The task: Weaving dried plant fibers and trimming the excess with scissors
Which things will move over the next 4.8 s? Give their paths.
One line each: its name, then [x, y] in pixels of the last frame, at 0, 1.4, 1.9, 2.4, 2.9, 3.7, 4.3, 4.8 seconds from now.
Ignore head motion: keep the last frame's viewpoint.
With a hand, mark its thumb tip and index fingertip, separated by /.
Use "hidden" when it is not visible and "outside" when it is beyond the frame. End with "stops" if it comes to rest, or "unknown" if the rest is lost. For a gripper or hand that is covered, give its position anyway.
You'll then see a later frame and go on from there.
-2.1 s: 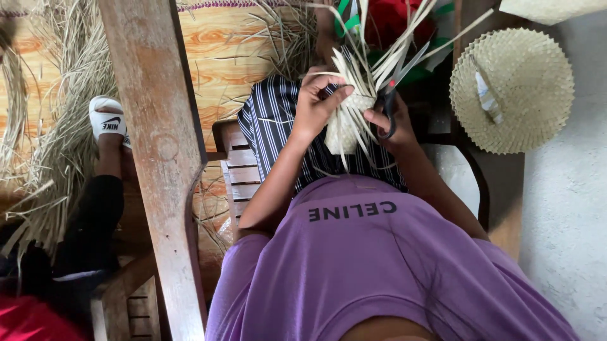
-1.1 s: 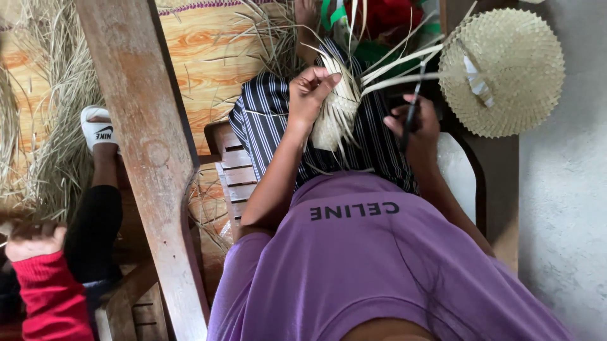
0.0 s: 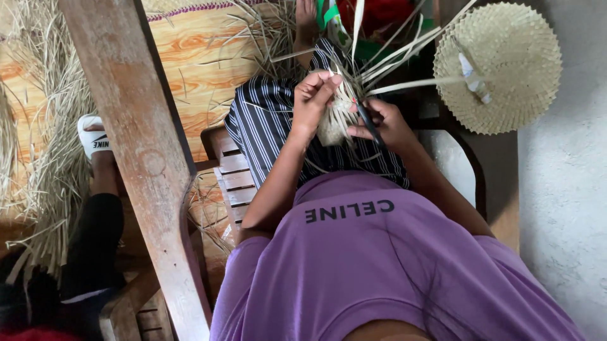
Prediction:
small woven fiber basket with loose strands: [336, 110] [338, 106] [317, 95] [322, 102] [321, 109] [324, 110] [322, 114] [320, 118]
black-handled scissors with red pivot: [359, 107] [360, 100] [380, 79] [355, 88] [348, 95] [349, 97] [354, 99] [386, 87]
left hand: [338, 79]/[337, 80] [330, 69]/[330, 76] [267, 52]/[270, 56] [287, 86]/[281, 80] [324, 100]/[304, 84] [317, 84]/[306, 77] [322, 91]/[315, 84] [331, 94]/[317, 106]
right hand: [350, 131]/[353, 111] [353, 130]/[355, 110] [356, 104]/[366, 76] [326, 109]/[345, 83] [318, 115]/[341, 87] [323, 115]/[340, 95] [326, 119]/[345, 95] [351, 116]/[371, 90]

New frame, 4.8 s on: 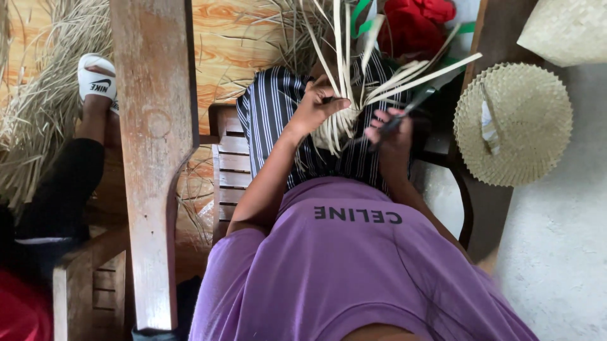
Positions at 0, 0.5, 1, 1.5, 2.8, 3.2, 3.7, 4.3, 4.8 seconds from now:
small woven fiber basket with loose strands: [337, 123] [345, 135] [337, 134] [340, 126] [354, 129] [356, 127] [352, 127] [357, 131] [357, 132]
black-handled scissors with red pivot: [406, 111] [380, 106] [368, 89] [407, 65] [381, 123] [380, 124] [376, 124] [381, 124] [381, 125]
left hand: [354, 102]/[337, 111] [362, 116]/[358, 118] [362, 118]/[357, 119] [356, 110]/[358, 102] [375, 100]/[370, 103] [384, 101]/[378, 99] [379, 105]/[370, 99] [379, 102]/[372, 101] [379, 102]/[375, 94]
right hand: [366, 129]/[391, 110] [359, 121]/[374, 99] [348, 111]/[359, 89] [370, 92]/[388, 69] [368, 148]/[374, 130] [368, 148]/[373, 132] stops

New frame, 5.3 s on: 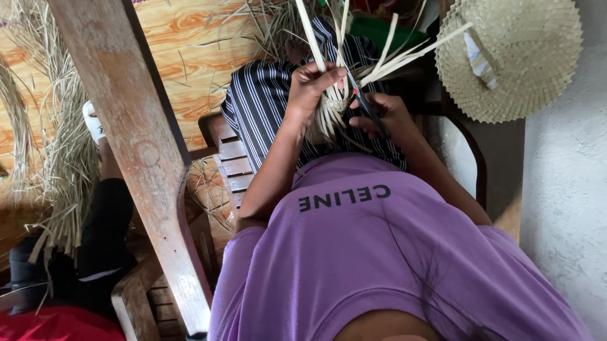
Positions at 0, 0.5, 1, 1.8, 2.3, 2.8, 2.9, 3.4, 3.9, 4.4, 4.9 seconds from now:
left hand: [344, 73]/[342, 69] [346, 72]/[344, 64] [346, 69]/[345, 63] [359, 71]/[355, 65] [346, 70]/[338, 65] [352, 80]/[344, 73] [356, 85]/[347, 77] [358, 88]/[348, 78] [348, 78]/[340, 78] stops

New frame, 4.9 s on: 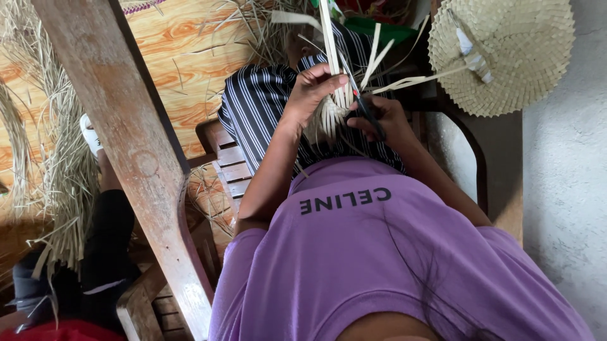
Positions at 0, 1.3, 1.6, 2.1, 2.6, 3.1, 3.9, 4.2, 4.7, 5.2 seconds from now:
black-handled scissors with red pivot: [358, 98] [353, 102] [353, 96] [354, 96] [354, 96] [359, 95] [350, 94] [350, 94] [350, 93] [376, 72]
left hand: [346, 82]/[338, 79] [336, 73]/[336, 71] [340, 75]/[337, 75] [342, 76]/[340, 75] [344, 75]/[340, 72] [331, 67]/[332, 65] [338, 67]/[334, 68] [340, 68]/[335, 69] [340, 69]/[335, 70] [323, 63]/[322, 63]
right hand: [348, 121]/[352, 110] [345, 124]/[347, 114] [345, 120]/[348, 109] [345, 121]/[348, 110] [346, 122]/[348, 108] [350, 120]/[353, 110] [343, 121]/[346, 108] [342, 120]/[345, 108] [341, 120]/[345, 107] [360, 104]/[363, 86]

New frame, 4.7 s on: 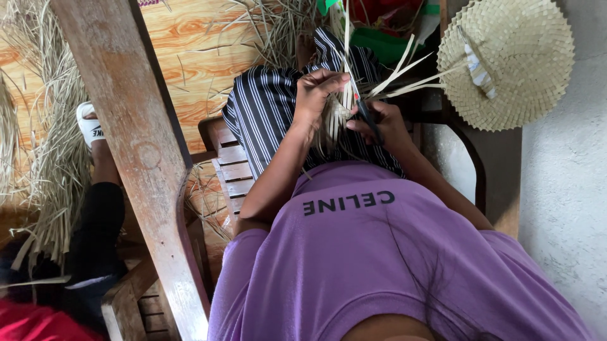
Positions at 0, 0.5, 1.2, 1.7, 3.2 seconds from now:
small woven fiber basket with loose strands: [335, 114] [332, 108] [299, 88] [319, 87] [321, 84]
black-handled scissors with red pivot: [358, 100] [386, 81] [384, 68] [343, 76] [348, 65]
left hand: [352, 76]/[346, 77] [335, 69]/[334, 69] [257, 42]/[261, 46] [285, 48]/[276, 43] [313, 84]/[279, 67]
right hand: [348, 126]/[352, 114] [369, 111]/[373, 94] [357, 95]/[374, 64] [322, 85]/[327, 67] [318, 96]/[339, 57]

